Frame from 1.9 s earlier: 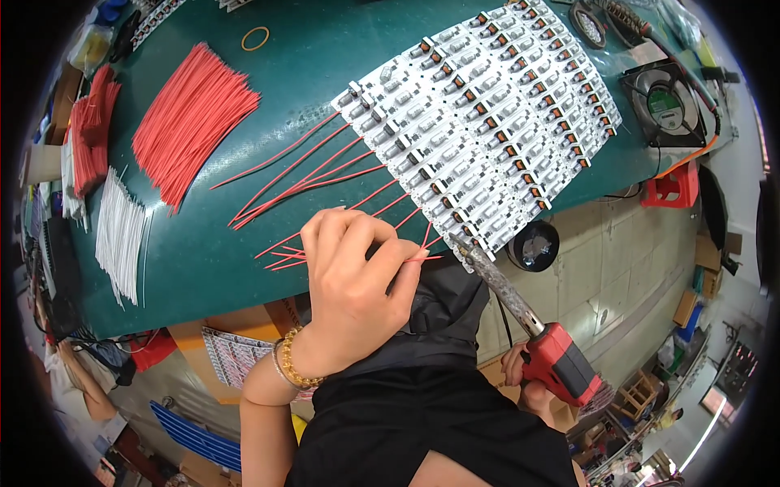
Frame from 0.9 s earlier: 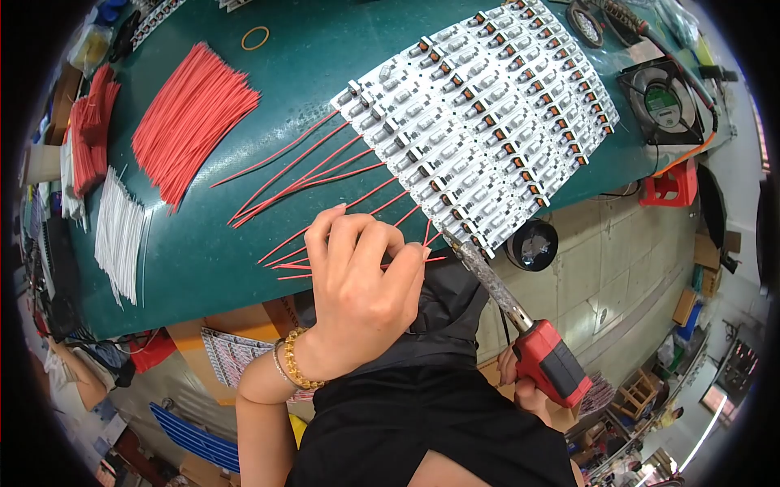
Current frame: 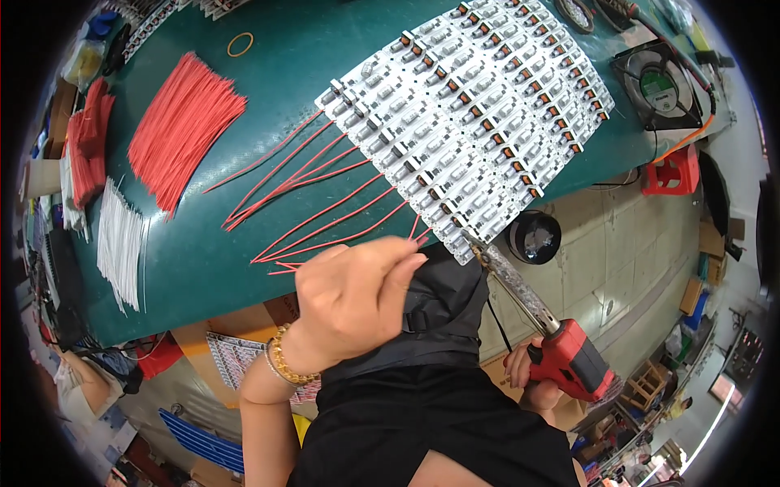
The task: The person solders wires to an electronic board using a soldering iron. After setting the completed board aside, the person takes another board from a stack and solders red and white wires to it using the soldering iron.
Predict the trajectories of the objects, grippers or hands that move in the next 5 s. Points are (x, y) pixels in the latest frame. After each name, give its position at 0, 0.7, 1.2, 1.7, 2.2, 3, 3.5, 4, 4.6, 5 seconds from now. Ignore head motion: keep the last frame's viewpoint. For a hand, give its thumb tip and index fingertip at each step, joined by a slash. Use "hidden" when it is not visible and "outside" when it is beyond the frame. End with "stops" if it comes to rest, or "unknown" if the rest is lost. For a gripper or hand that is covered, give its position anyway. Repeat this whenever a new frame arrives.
red and black soldering gun: (565, 354) (556, 354) (557, 359) (582, 327) (580, 321) (560, 370) (551, 368) (559, 372) (555, 370) (559, 375)
single red wire: (366, 262) (367, 269) (366, 268) (378, 280) stops
left hand: (418, 253)/(410, 236) (425, 253)/(426, 251) (424, 252)/(425, 250) (245, 149)/(235, 137) (204, 122)/(200, 123) (420, 275)/(414, 271) (414, 277)/(410, 275) (413, 278)/(409, 278) (419, 289)/(417, 287) (422, 289)/(420, 287)
right hand: (559, 397)/(529, 327) (531, 395)/(518, 376) (512, 381)/(520, 381) (563, 373)/(553, 307) (558, 362)/(548, 296) (524, 396)/(520, 387) (507, 394)/(516, 371) (514, 392)/(517, 378) (530, 409)/(520, 379) (538, 408)/(523, 377)

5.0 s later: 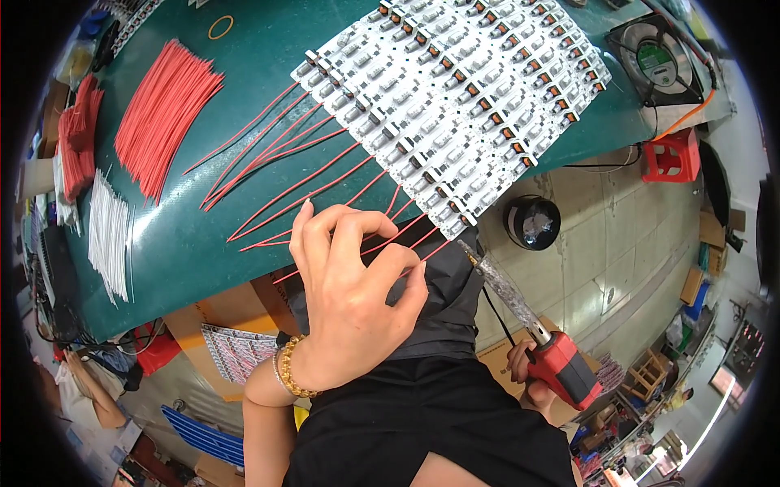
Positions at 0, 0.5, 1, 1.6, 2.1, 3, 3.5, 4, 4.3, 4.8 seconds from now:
red and black soldering gun: (561, 363) (592, 319) (595, 273) hidden hidden (561, 179) (558, 183) (569, 188) (591, 218) (576, 217)
pair of red wires: (378, 262) (386, 284) stops
small bunch of white wires: hidden hidden hidden (96, 255) (137, 186) (256, 114) (267, 115) (266, 113) (254, 124) (264, 142)
left hand: (408, 269)/(405, 266) (357, 233)/(337, 225) (123, 245)/(118, 245) (91, 261)/(93, 256) (134, 199)/(139, 199) (275, 104)/(262, 113) (281, 113)/(264, 115) (279, 109)/(265, 105) (279, 113)/(265, 114) (289, 125)/(277, 128)
right hand: (539, 399)/(523, 366) (561, 357)/(522, 311) (578, 316)/(564, 240) (731, 97)/(721, 71) outside (560, 265)/(499, 190) (534, 259)/(511, 222) (544, 279)/(516, 186) (571, 302)/(536, 206) (531, 289)/(523, 239)

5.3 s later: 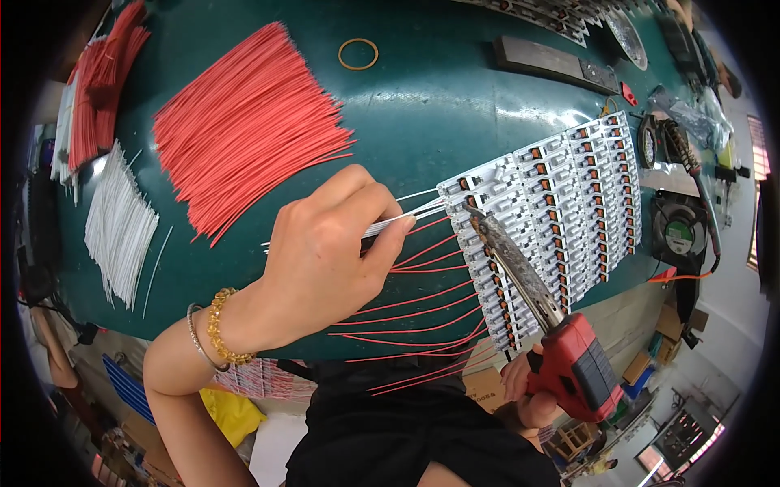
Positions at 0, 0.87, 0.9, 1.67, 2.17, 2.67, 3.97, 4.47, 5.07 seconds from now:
red and black soldering gun: (573, 354) (558, 362) (558, 364) (568, 369) (550, 372) (550, 379) (557, 383) (542, 379) (546, 381)
small bunch of white wires: (366, 230) (375, 241) (376, 241) (368, 262) (382, 262) (383, 263) (384, 269) (385, 274) (386, 278)
left hand: (394, 224)/(385, 222) (407, 237)/(402, 228) (408, 237)/(403, 228) (410, 261)/(405, 255) (406, 255)/(400, 256) (409, 255)/(398, 259) (413, 264)/(409, 269) (416, 267)/(407, 271) (420, 273)/(424, 267)
right hand: (541, 410)/(539, 338) (538, 394)/(522, 387) (534, 399)/(520, 390) (532, 402)/(518, 400) (499, 374)/(502, 378) (494, 402)/(509, 403) (541, 419)/(523, 364) (487, 405)/(496, 403) (505, 378)/(505, 368)

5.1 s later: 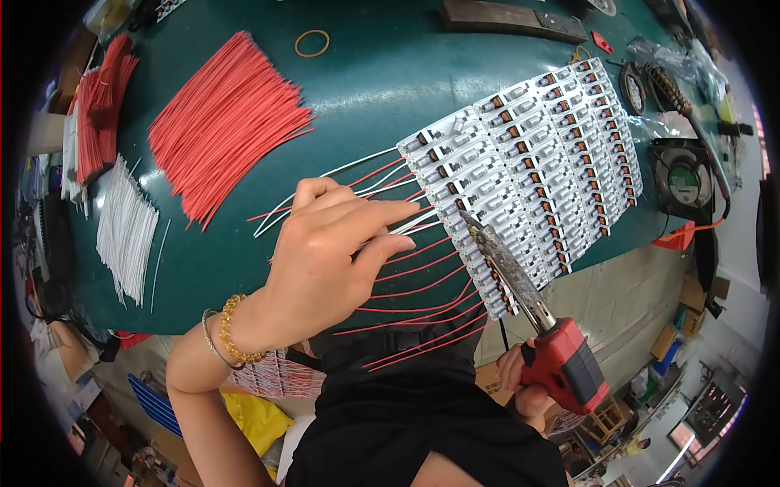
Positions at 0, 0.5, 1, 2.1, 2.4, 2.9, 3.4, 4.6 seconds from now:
red and black soldering gun: (562, 356) (554, 358) (546, 362) (557, 357) (564, 364) (555, 371) (555, 377) (556, 384)
small bunch of white wires: (362, 245) (367, 253) (367, 254) (373, 253) (375, 269) (383, 272) (381, 275) (389, 277)
left hand: (398, 237)/(398, 229) (404, 242)/(400, 242) (406, 239)/(403, 242) (408, 236)/(402, 240) (408, 261)/(409, 258) (424, 255)/(416, 263) (422, 254)/(418, 261) (425, 265)/(428, 267)
right hand: (518, 355)/(518, 344) (509, 380)/(508, 379) (493, 385)/(504, 387) (513, 394)/(511, 382) (518, 403)/(509, 374) (535, 423)/(516, 351) (509, 402)/(517, 402) (523, 408)/(529, 401)

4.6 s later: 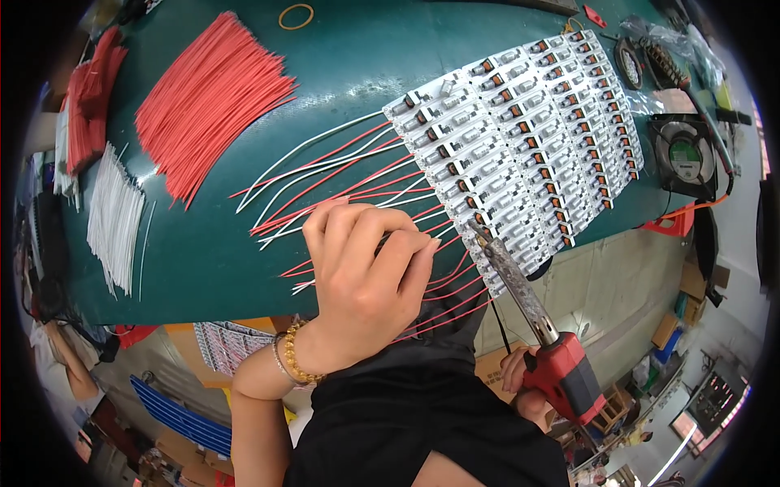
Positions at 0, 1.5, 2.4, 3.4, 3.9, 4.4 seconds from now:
red and black soldering gun: (562, 369) (578, 368) (553, 376) (555, 374) (555, 376) (562, 384)
small bunch of white wires: (378, 256) (383, 278) (379, 272) (387, 282) (387, 283) (397, 296)
left hand: (417, 241)/(419, 242) (424, 262)/(413, 265) (432, 259)/(422, 261) (439, 266)/(431, 270) (438, 264)/(430, 269) (447, 279)/(440, 281)
right hand: (528, 395)/(534, 388) (554, 419)/(546, 339) (505, 401)/(510, 389) (503, 388)/(507, 392) (503, 384)/(507, 392) (556, 425)/(530, 356)

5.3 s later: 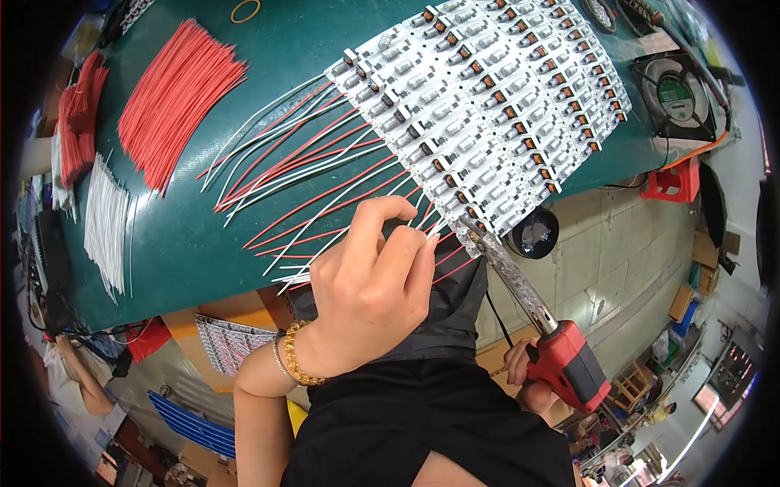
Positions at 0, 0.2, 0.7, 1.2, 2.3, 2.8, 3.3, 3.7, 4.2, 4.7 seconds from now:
red and black soldering gun: (565, 357) (573, 359) (561, 364) (561, 370) (562, 372) (594, 359) (604, 338) (593, 339) (579, 342) (595, 346)
white circuit board panel: (480, 111) (480, 111) (480, 111) (480, 111) (480, 111) (480, 111) (494, 98) stops
small bunch of white wires: (366, 263) (365, 264) (385, 272) (383, 272) hidden (399, 255) (374, 262) (383, 252) stops
left hand: (426, 239)/(413, 243) (423, 235)/(416, 234) (430, 255)/(426, 258) (429, 253)/(425, 256) unknown
right hand: (513, 374)/(521, 382) (562, 405)/(530, 331) (530, 382)/(519, 384) (517, 373)/(522, 382) (521, 403)/(527, 364) (575, 398)/(553, 329) (588, 381)/(566, 313) (591, 375)/(547, 362) (558, 373)/(535, 355) (577, 380)/(549, 346)

